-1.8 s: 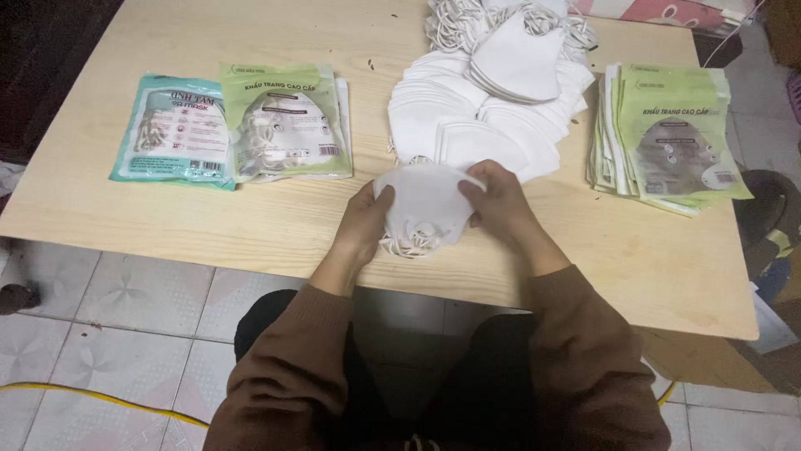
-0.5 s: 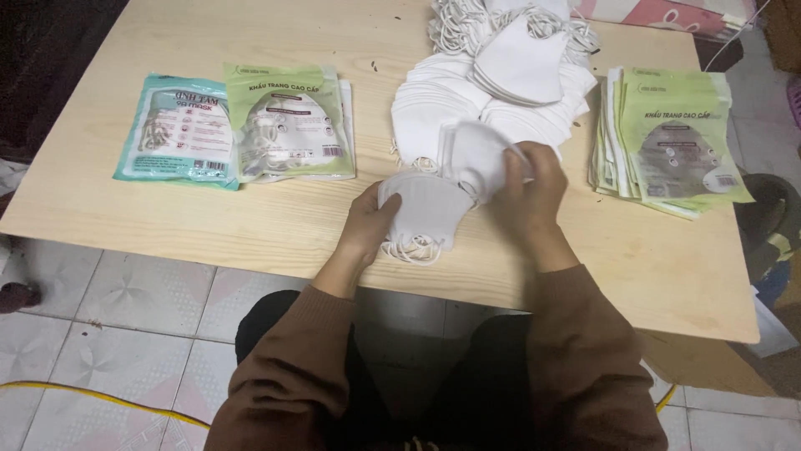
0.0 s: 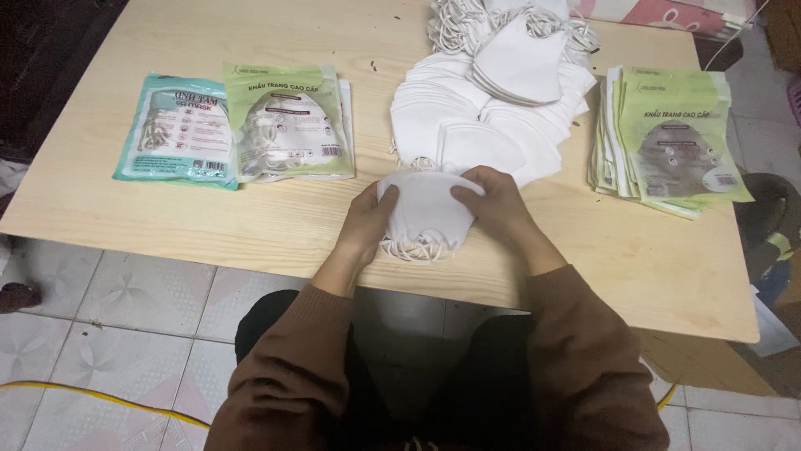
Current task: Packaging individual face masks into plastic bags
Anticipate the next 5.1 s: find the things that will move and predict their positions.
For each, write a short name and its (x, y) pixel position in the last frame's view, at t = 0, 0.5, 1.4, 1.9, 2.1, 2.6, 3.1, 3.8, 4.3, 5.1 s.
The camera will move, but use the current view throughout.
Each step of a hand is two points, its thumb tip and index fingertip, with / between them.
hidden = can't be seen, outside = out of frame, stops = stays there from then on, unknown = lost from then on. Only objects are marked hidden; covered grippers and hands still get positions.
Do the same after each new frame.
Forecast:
white folded face mask: (481, 149) (476, 154) (458, 177) (423, 208) hidden hidden hidden hidden hidden hidden
white folded face mask: hidden hidden hidden (476, 153) (476, 153) (476, 153) (474, 156) (475, 158) (440, 206) hidden
left hand: (393, 189)/(400, 180) (401, 197)/(401, 181) (398, 194)/(399, 180) (402, 197)/(400, 179) (402, 198)/(399, 179) (401, 200)/(399, 180) (402, 200)/(400, 180) (399, 201)/(397, 183) (398, 197)/(397, 182) (403, 202)/(400, 184)
right hand: (454, 191)/(456, 185) (492, 166)/(503, 144) (487, 170)/(489, 163) (452, 189)/(453, 188) (487, 167)/(494, 151) (490, 179)/(509, 140) (503, 164)/(504, 148) (508, 151)/(513, 149) (468, 182)/(471, 177) (490, 176)/(507, 144)

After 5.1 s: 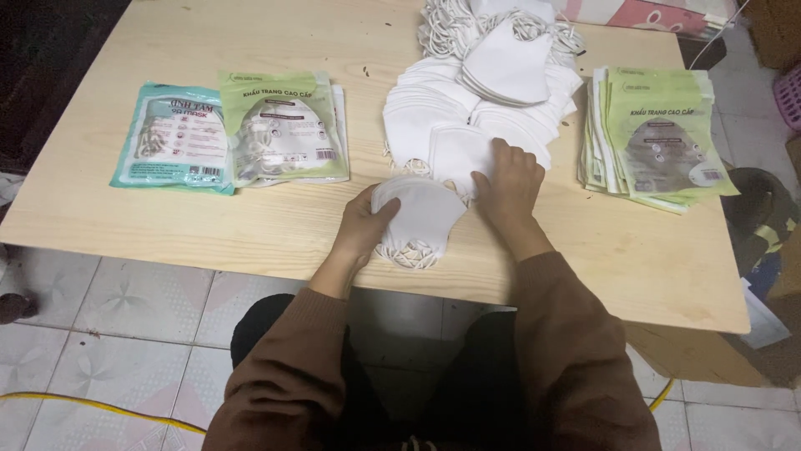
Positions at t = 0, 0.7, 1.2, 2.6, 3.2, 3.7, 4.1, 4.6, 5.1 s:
stack of white face masks: (418, 218) (409, 223) (404, 209) (425, 207) (421, 223) (423, 224) (426, 196) (408, 226) (415, 231)
white folded face mask: (464, 157) (446, 183) hidden hidden hidden hidden hidden hidden hidden
left hand: (397, 201)/(394, 185) (393, 195)/(392, 184) (384, 191)/(373, 177) (377, 183)/(402, 175) (400, 177)/(419, 186) (420, 224)/(423, 201) (397, 185)/(374, 159) (367, 177)/(400, 190) (389, 172)/(423, 193)
right hand: (482, 174)/(497, 143) (454, 179)/(461, 173) (460, 190)/(443, 169) (423, 236)/(429, 206) (438, 218)/(431, 196) (435, 228)/(452, 165) (440, 200)/(451, 183) (432, 230)/(424, 203) (433, 235)/(430, 207)

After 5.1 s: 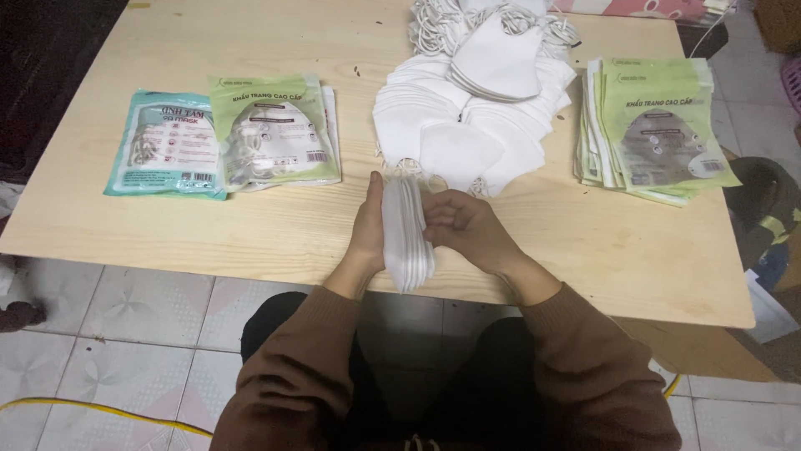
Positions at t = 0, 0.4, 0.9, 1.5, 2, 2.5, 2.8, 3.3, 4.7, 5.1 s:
left hand: (379, 174)/(415, 193) (389, 166)/(427, 175) (386, 169)/(423, 178) (383, 174)/(419, 183) (384, 173)/(417, 184) (384, 173)/(422, 183) (386, 172)/(424, 182) (385, 172)/(424, 182) (389, 175)/(421, 188) (386, 176)/(416, 193)
right hand: (425, 235)/(421, 207) (437, 219)/(422, 212) (425, 235)/(419, 208) (424, 238)/(422, 207) (417, 238)/(419, 206) (423, 233)/(420, 202) (430, 216)/(421, 184) (424, 229)/(423, 197) (424, 231)/(421, 198) (421, 237)/(420, 202)

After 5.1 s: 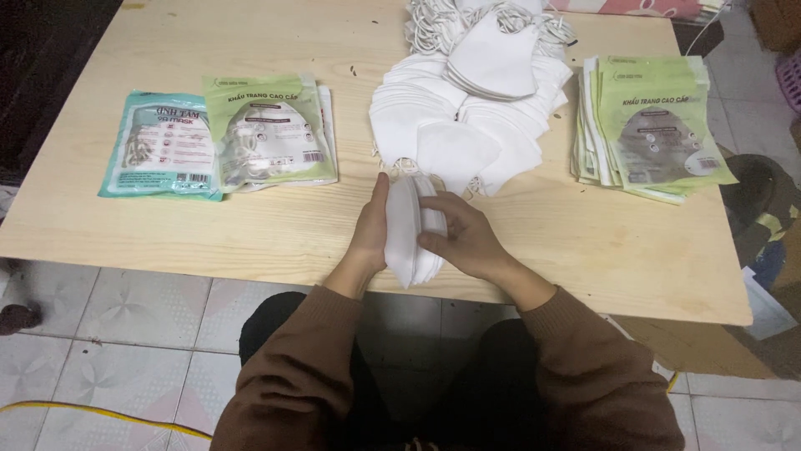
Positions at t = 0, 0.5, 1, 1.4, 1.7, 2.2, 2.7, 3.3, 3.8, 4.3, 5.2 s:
stack of white face masks: (411, 229) (413, 228) (416, 228) (424, 227) (425, 227) (431, 241) (455, 210) (459, 225) (464, 199) (396, 170) (341, 144)
green plastic mask bag: (660, 121) (660, 121) (660, 121) (660, 121) (660, 121) (660, 121) (660, 121) (660, 121) (660, 121) (658, 107) (501, 214)
left hand: (383, 175)/(413, 192) (394, 168)/(431, 181) (397, 167)/(430, 186) (406, 169)/(442, 188) (406, 175)/(443, 191) (417, 177)/(422, 197) (442, 228)/(434, 196) (453, 241)/(456, 205) (463, 227)/(452, 196) (402, 199)/(392, 185) (369, 159)/(352, 161)
right hand: (419, 236)/(418, 201) (430, 234)/(425, 198) (428, 236)/(424, 201) (438, 234)/(432, 201) (441, 230)/(435, 198) (460, 224)/(462, 178) (480, 221)/(488, 198) (458, 242)/(468, 204) (538, 205)/(541, 161) (625, 179)/(628, 148) (472, 145)/(478, 119)

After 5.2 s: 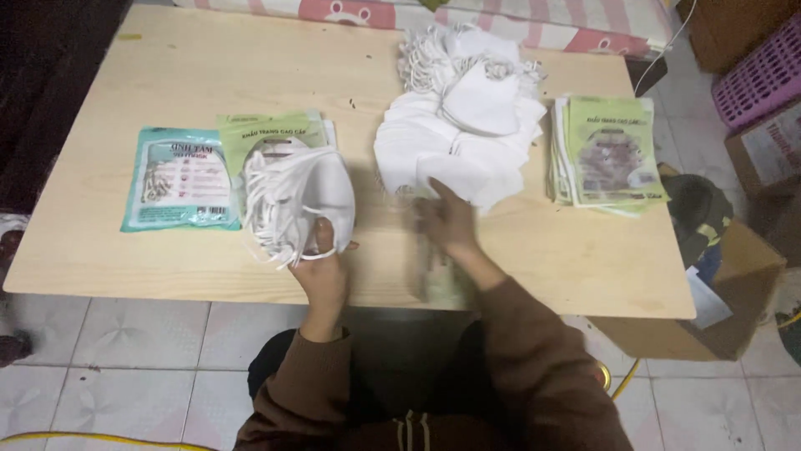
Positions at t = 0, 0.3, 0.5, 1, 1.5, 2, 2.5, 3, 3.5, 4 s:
stack of white face masks: (302, 203) (368, 216) (408, 259) (462, 234) (444, 248) (407, 272) (397, 277) (352, 284) (368, 337) (353, 320)
green plastic mask bag: (443, 269) (398, 275) (398, 275) (356, 268) (338, 266) (332, 277) (345, 272) (362, 285) (376, 325) (360, 303)
left hand: (324, 219)/(311, 217) (369, 226)/(373, 231) (402, 271)/(401, 249) (435, 300)/(411, 248) (381, 280)/(383, 258) (366, 264)/(367, 246) (382, 279)/(381, 256) (405, 292)/(410, 265) (386, 296)/(376, 267) (341, 271)/(348, 288)
right hand: (423, 205)/(431, 180) (426, 197)/(400, 195) (410, 272)/(397, 245) (458, 240)/(470, 226) (442, 254)/(452, 233) (405, 284)/(408, 261) (381, 287)/(379, 286) (378, 301)/(376, 296) (412, 285)/(410, 280) (415, 270)/(411, 270)

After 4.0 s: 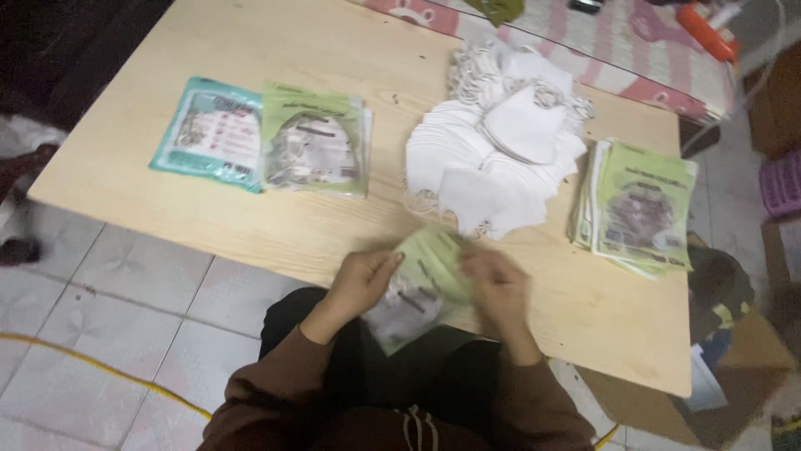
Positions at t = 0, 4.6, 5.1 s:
stack of white face masks: (404, 304) (183, 153) (183, 153)
green plastic mask bag: (417, 288) (186, 143) (186, 143)
left hand: (397, 255)/(401, 273) (351, 282)/(353, 268) (346, 272)/(347, 261)

